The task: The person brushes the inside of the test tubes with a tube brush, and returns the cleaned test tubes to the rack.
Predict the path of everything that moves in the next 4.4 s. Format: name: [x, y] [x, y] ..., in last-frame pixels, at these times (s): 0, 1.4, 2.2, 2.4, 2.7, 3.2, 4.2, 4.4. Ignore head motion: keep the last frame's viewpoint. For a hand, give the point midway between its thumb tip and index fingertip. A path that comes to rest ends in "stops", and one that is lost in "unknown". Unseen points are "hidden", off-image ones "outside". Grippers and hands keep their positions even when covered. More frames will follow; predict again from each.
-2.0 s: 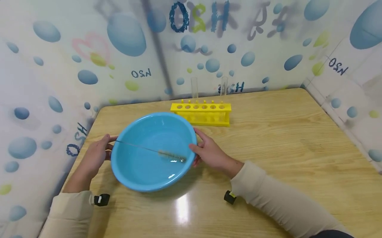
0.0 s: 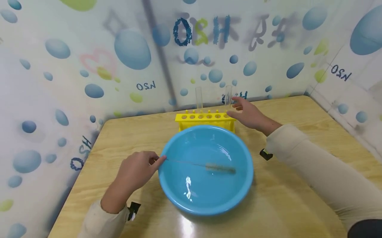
wire test tube brush: [198, 165] [185, 161] [167, 141] [168, 140] [170, 141] [170, 139] [175, 141] [180, 143]
clear glass test tube: [228, 104] [238, 141] [241, 148] stops
left hand: [160, 161] [149, 152] [124, 138] [123, 136] [125, 136] [126, 136] [132, 139] [136, 141]
right hand: [227, 105] [237, 146] [242, 152] [241, 152] [240, 152] [241, 151] [239, 152] [237, 152]

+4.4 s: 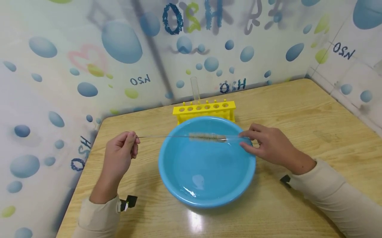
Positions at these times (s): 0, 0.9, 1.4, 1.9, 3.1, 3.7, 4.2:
wire test tube brush: [178, 136] [178, 139] [184, 142] [194, 145] [209, 150] stops
clear glass test tube: [239, 139] [230, 140] [230, 141] [231, 143] [228, 148] stops
left hand: [133, 138] [131, 140] [139, 145] [151, 150] [174, 161] [180, 163] [178, 163]
right hand: [238, 142] [225, 144] [225, 145] [224, 146] [219, 153] stops

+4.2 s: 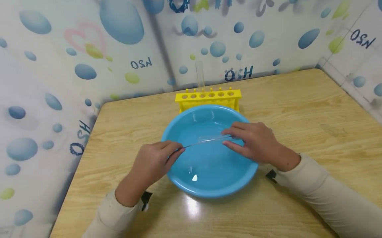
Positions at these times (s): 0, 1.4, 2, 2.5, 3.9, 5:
wire test tube brush: [212, 140] [210, 143] [208, 141] [210, 142] [199, 148] [181, 150]
clear glass test tube: [229, 137] [228, 140] [227, 139] [228, 139] [225, 144] [225, 142]
left hand: [180, 151] [172, 152] [176, 151] [176, 157] [161, 164] [126, 166]

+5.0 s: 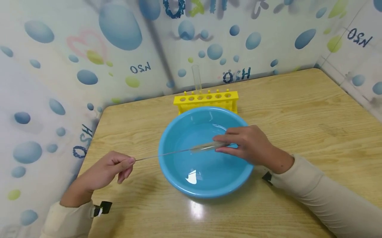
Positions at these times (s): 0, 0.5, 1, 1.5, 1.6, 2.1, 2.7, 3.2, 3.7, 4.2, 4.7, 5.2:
wire test tube brush: [179, 151] [181, 146] [188, 148] [204, 144] [205, 143] [210, 142] stops
left hand: [125, 168] [132, 165] [143, 164] [166, 159] [169, 158] [177, 157] [178, 154] [178, 150] [176, 156] [170, 149] [178, 146] [176, 149]

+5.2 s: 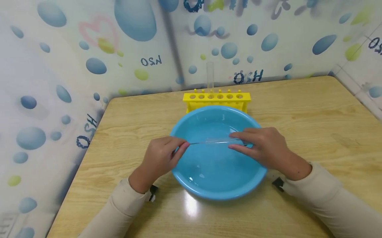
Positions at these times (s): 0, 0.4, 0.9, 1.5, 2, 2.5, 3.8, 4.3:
wire test tube brush: [219, 142] [219, 143] [212, 145] [194, 141] [193, 137] [198, 136] [209, 140] [224, 140]
left hand: [185, 147] [183, 152] [177, 154] [149, 146] [147, 142] [153, 142] [172, 150] [189, 148]

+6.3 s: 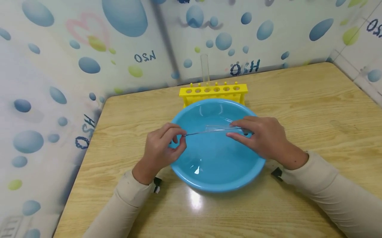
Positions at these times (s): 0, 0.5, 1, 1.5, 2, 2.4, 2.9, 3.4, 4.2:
left hand: [181, 137] [182, 135] [182, 131] [181, 131] [181, 133] [182, 133] [183, 137] [186, 134] [184, 144]

